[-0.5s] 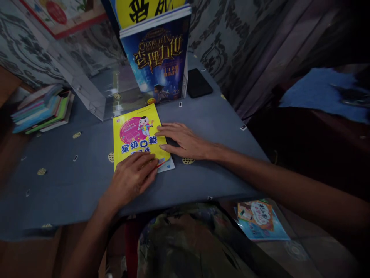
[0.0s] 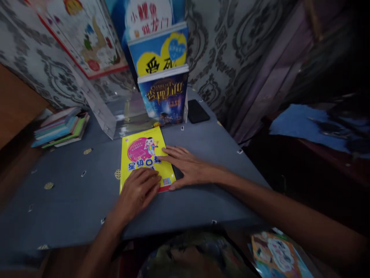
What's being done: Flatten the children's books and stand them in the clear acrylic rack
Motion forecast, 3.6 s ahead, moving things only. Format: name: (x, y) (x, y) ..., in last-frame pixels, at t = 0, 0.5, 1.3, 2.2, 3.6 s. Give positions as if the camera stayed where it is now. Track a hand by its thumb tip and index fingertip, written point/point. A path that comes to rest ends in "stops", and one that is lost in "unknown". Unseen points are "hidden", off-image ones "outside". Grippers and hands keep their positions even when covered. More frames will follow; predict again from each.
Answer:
left hand: (158, 183)/(163, 178) (141, 164)/(140, 153) (123, 146)/(121, 139) (112, 141)/(117, 142) (120, 165)/(132, 157)
right hand: (168, 191)/(157, 158) (166, 185)/(157, 156) (153, 150)/(155, 136) (152, 148)/(149, 146) (158, 147)/(149, 147)

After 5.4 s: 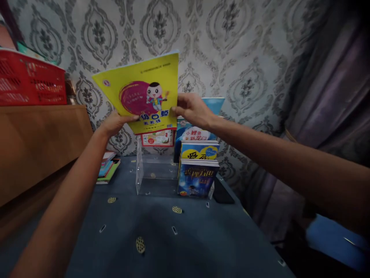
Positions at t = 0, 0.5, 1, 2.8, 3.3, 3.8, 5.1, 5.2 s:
yellow math workbook: (147, 99) (148, 104) (150, 110) (150, 112) (153, 112) (155, 112) (157, 124) (156, 124)
left hand: (140, 118)/(139, 107) (143, 115)/(143, 110) (145, 120)/(144, 115) (145, 122)/(143, 115) (145, 123)/(145, 117) (143, 119)/(138, 109) (144, 121)/(145, 121) (144, 121)/(145, 121)

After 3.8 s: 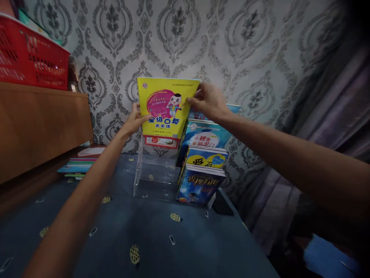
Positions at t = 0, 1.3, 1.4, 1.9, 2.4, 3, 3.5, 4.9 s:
yellow math workbook: (166, 110) (164, 122) stops
left hand: (152, 115)/(147, 104) (151, 118)/(151, 118) stops
right hand: (183, 101)/(186, 93) (192, 101)/(184, 98) (193, 100)/(183, 97) (196, 94)/(188, 94) (193, 100)/(184, 100) (195, 99)/(188, 102) (197, 98)/(189, 98) (197, 97)/(191, 99)

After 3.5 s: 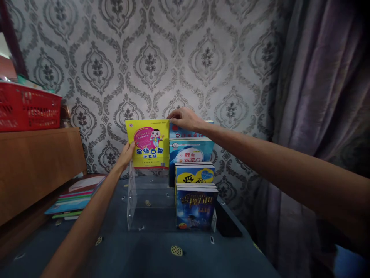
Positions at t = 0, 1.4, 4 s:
left hand: (136, 141)/(138, 141) (134, 140)/(138, 142) (107, 200)/(124, 202)
right hand: (173, 120)/(167, 121) (172, 120)/(169, 121) outside

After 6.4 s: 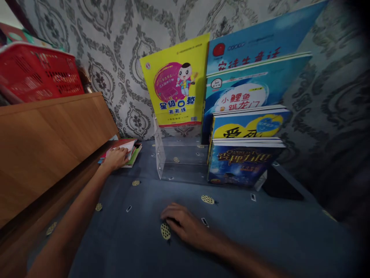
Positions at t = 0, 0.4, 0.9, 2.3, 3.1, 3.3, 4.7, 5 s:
brown and white booklet: (123, 147) (121, 150) (123, 164) (139, 203) (194, 235) (215, 242) (219, 234) (217, 232)
left hand: (128, 158)/(127, 153) (121, 159)/(124, 156) (129, 173)/(131, 172) (126, 186)/(122, 186) (162, 221)/(153, 222) (176, 228)/(168, 231) (198, 212)/(203, 204) (199, 212)/(205, 206)
right hand: (166, 220)/(159, 223) (166, 220)/(159, 223) (167, 220)/(159, 224) (169, 204)/(165, 197) (204, 211)/(198, 210) (219, 211)/(210, 209) (219, 222)/(209, 207) (219, 222)/(208, 206)

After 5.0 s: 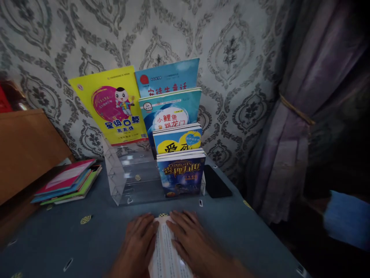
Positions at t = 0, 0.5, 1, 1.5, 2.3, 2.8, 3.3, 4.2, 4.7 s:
brown and white booklet: (168, 255) (172, 265) (166, 267) (167, 262) (176, 270) (173, 261) (175, 257) (177, 254) (178, 257)
left hand: (153, 235)/(160, 225) (151, 234)/(160, 226) (152, 239)/(160, 228) (165, 272)/(161, 238) outside/(156, 247) (144, 245)/(152, 232) (145, 245)/(151, 229) (151, 217)/(154, 207) (151, 219)/(154, 208)
right hand: (172, 240)/(163, 224) (173, 238)/(163, 224) (165, 245)/(158, 228) (168, 243)/(162, 230) (188, 247)/(194, 246) (184, 247)/(188, 247) (188, 234)/(186, 232) (156, 223)/(149, 207) (155, 224)/(152, 206)

